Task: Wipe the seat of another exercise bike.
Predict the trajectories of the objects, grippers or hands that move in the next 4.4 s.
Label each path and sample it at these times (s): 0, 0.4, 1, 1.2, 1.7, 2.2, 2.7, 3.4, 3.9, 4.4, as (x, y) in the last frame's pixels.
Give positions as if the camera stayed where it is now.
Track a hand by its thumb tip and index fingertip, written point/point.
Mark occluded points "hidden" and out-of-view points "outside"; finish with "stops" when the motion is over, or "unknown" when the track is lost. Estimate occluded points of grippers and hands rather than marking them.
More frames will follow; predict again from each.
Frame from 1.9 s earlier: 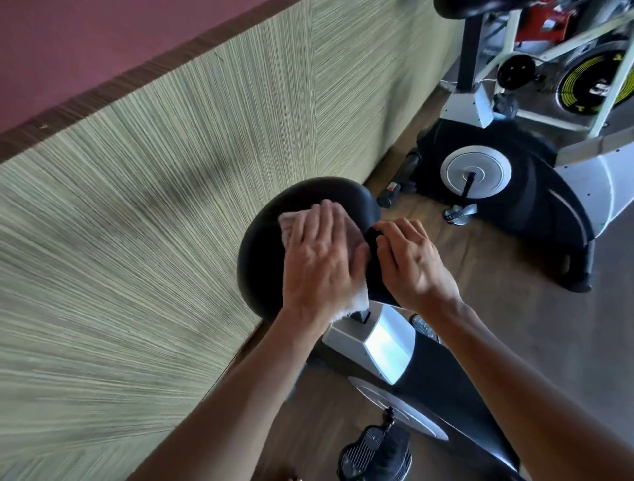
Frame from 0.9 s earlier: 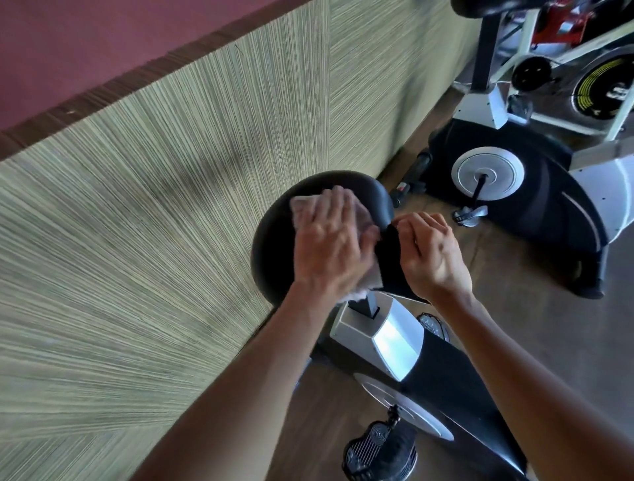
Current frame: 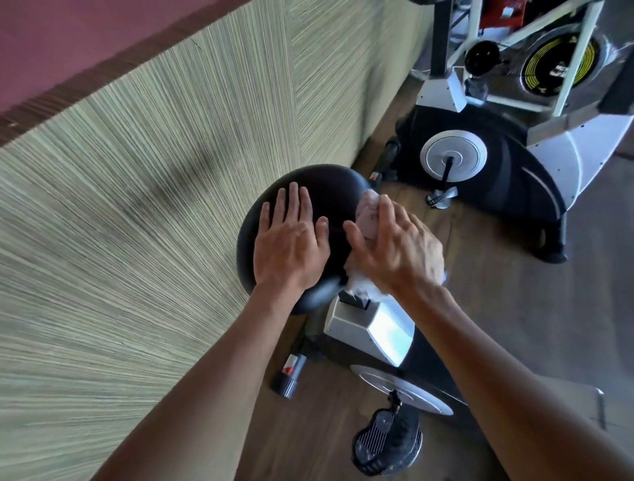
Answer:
small pale pinkish-grey cloth: (369, 243) (374, 241) (372, 240) (390, 255) (361, 234) (373, 246) (379, 264) (417, 263) (412, 258) (394, 255)
left hand: (321, 218)/(299, 188) (319, 214)/(300, 184) (316, 214)/(299, 183) (317, 214)/(299, 183) (322, 212)/(300, 179) (329, 203)/(311, 178) (372, 243)/(352, 195) (436, 282)/(396, 242) (429, 274)/(397, 240) (398, 273)/(385, 241)
right hand: (349, 220)/(384, 192) (372, 219)/(390, 192) (373, 217)/(385, 195) (382, 270)/(394, 226) (359, 204)/(381, 180) (369, 258)/(378, 213) (407, 226)/(388, 212) (466, 235)/(419, 207) unknown

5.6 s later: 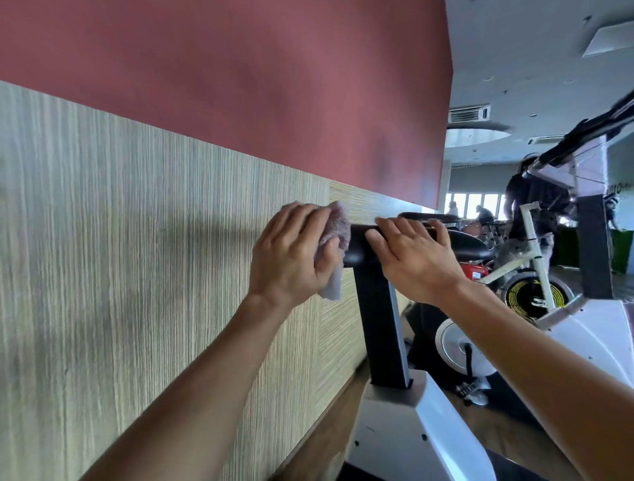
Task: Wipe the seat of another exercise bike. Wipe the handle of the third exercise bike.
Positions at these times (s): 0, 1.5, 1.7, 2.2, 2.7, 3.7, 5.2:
small pale pinkish-grey cloth: (334, 243) (325, 235) (332, 235) (346, 230) (375, 236) (431, 192) hidden
left hand: (329, 230)/(321, 207) (321, 224)/(322, 217) (329, 230)/(326, 218) (351, 226)/(336, 227) (389, 226)/(359, 223) (443, 184)/(399, 202) unknown
right hand: (373, 228)/(373, 225) (351, 228)/(347, 212) (363, 229)/(350, 215) (397, 271)/(383, 224) (415, 248)/(406, 224) (473, 172)/(446, 208) unknown

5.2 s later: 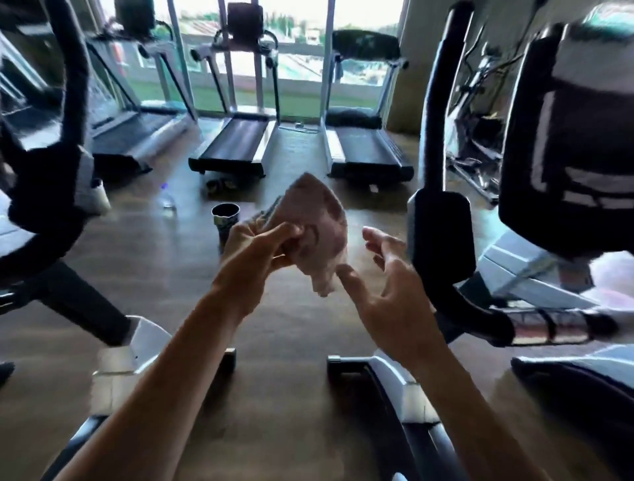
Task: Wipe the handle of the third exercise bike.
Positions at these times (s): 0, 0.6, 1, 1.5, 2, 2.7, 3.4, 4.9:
small pale pinkish-grey cloth: (312, 228) (353, 161) (453, 68) (431, 78) (443, 57) (457, 26) (458, 22) (442, 63)
left hand: (302, 232)/(302, 224) (339, 161)/(351, 158) (444, 61)/(451, 79) outside/(449, 18) outside/(488, 15) outside outside outside/(480, 5)
right hand: (334, 265)/(357, 232) (354, 155)/(380, 126) (430, 95)/(467, 74) (420, 80)/(479, 24) (434, 54)/(488, 23) (441, 29)/outside (440, 27)/outside (433, 65)/(490, 31)

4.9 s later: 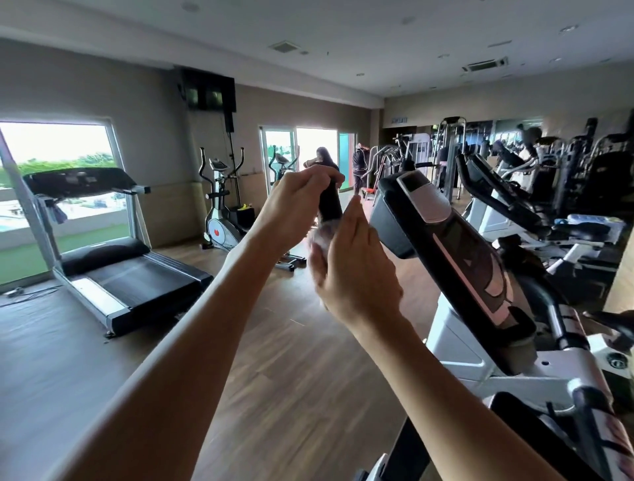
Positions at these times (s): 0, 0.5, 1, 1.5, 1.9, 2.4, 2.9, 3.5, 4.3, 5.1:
small pale pinkish-grey cloth: (325, 238) (330, 252) (328, 238) (332, 230) (336, 254) (327, 254) (335, 254) (330, 233) (335, 227) (342, 258)
left hand: (325, 179)/(349, 184) (326, 164)/(352, 175) (314, 170)/(342, 178) (317, 169)/(344, 176) (320, 171)/(346, 183) (334, 172)/(349, 185) (342, 174)/(364, 196) (306, 140)/(366, 158) (312, 175)/(329, 163) (317, 170)/(326, 188)
right hand: (316, 242)/(360, 201) (326, 260)/(367, 227) (318, 246)/(360, 213) (313, 232)/(360, 200) (315, 252)/(361, 218) (304, 250)/(357, 212) (330, 239)/(363, 216) (328, 217)/(346, 202) (339, 214)/(329, 201) (357, 242)/(342, 228)

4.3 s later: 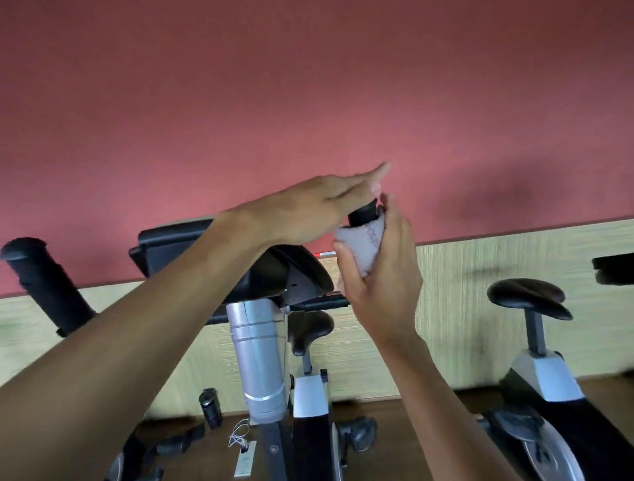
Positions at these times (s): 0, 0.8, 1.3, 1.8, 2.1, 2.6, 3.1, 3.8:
small pale pinkish-grey cloth: (362, 243) (364, 271) (367, 273) (367, 280) (380, 304) (365, 277) (371, 295) (377, 298)
left hand: (375, 184)/(390, 164) (373, 178)/(401, 183) (373, 177)/(395, 178) (373, 180)/(395, 180) (368, 180)/(391, 183) (374, 182)/(365, 188) (370, 216)/(345, 220) (384, 235)/(374, 248)
right hand: (342, 237)/(390, 199) (341, 260)/(382, 224) (343, 265)/(383, 224) (343, 271)/(384, 229) (362, 301)/(388, 255) (344, 276)/(379, 224) (348, 300)/(363, 248) (365, 304)/(372, 257)

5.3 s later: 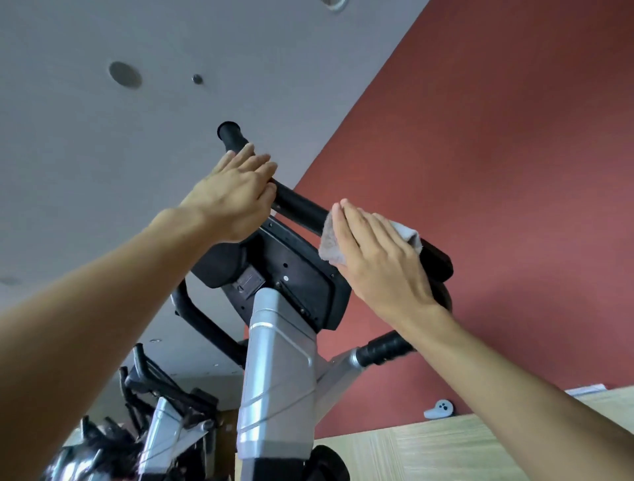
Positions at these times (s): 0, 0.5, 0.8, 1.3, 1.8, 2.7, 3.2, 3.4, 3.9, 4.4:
small pale pinkish-grey cloth: (362, 238) (433, 277) (412, 260) (436, 280) (434, 308) (425, 272) (427, 275) (405, 255) (431, 299) (458, 325)
left hand: (269, 181)/(272, 161) (324, 198)/(321, 204) (335, 202)/(331, 201) (363, 219)/(359, 219) (386, 228)/(378, 217) (356, 222)/(353, 207) (331, 215)/(329, 198) (333, 215)/(330, 199) (385, 244)/(381, 222) (356, 233)/(351, 207)
right hand: (339, 248)/(347, 202) (421, 276)/(405, 249) (373, 258)/(396, 213) (399, 276)/(434, 236) (418, 300)/(468, 274) (397, 269)/(430, 225) (392, 275)/(424, 232) (367, 248)/(383, 211) (416, 295)/(470, 275) (448, 314)/(480, 280)

